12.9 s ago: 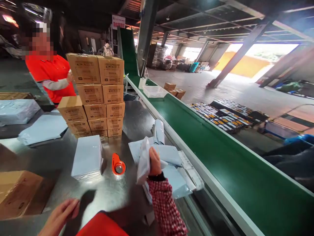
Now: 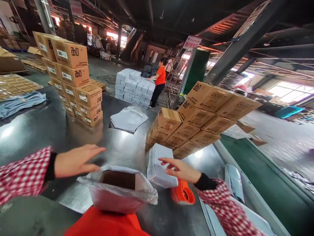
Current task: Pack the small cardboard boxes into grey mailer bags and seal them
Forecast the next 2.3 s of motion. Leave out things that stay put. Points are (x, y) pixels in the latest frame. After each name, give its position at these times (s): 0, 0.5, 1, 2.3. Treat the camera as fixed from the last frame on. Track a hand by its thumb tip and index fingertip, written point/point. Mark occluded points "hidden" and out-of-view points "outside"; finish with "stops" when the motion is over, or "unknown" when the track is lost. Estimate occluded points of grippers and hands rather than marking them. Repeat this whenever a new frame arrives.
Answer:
grey plastic mailer bag: (119, 191) (122, 191) (121, 185) (107, 183)
left hand: (100, 176)/(110, 157) (111, 176)/(107, 182) (116, 171)/(105, 170) (94, 171)/(96, 167)
right hand: (158, 170)/(154, 165) (126, 177)/(121, 171) (144, 173)/(142, 177) (92, 165)/(94, 167)

